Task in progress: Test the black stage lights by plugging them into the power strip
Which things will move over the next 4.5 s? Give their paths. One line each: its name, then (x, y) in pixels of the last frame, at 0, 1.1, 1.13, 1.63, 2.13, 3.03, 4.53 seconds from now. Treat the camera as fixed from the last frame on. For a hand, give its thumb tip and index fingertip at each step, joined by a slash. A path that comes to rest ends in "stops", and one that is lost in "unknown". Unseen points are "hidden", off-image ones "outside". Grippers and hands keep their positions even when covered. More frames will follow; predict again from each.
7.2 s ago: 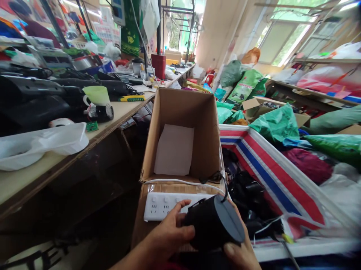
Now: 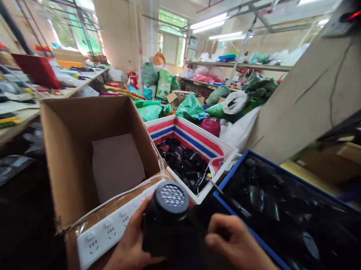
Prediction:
black stage light with power cord: (169, 219) (219, 209) (221, 206) (219, 201) (219, 204) (216, 200) (212, 224)
small mallet with yellow tip: (218, 190) (219, 188) (221, 187) (253, 201) (288, 184) (217, 190) (221, 191)
left hand: (175, 249)/(169, 195) (219, 222)/(213, 197) (221, 220)/(214, 197) (219, 206)/(216, 204) (219, 208)/(214, 204) (215, 212)/(208, 188) (206, 244)/(201, 207)
right hand: (203, 238)/(205, 236) (224, 193)/(224, 196) (226, 193)/(225, 196) (260, 215)/(255, 202) (272, 203)/(277, 192) (223, 197)/(222, 193) (222, 213)/(211, 195)

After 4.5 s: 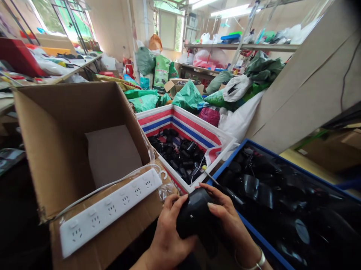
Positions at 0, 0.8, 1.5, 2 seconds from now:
black stage light with power cord: (197, 215) (181, 202) (178, 196) (177, 201)
left hand: (191, 234)/(187, 198) (178, 216)/(179, 191) (172, 203)/(177, 183) (173, 209)/(174, 184)
right hand: (208, 204)/(200, 186) (195, 179)/(184, 180) (201, 191)/(188, 179) (190, 202)/(189, 179)

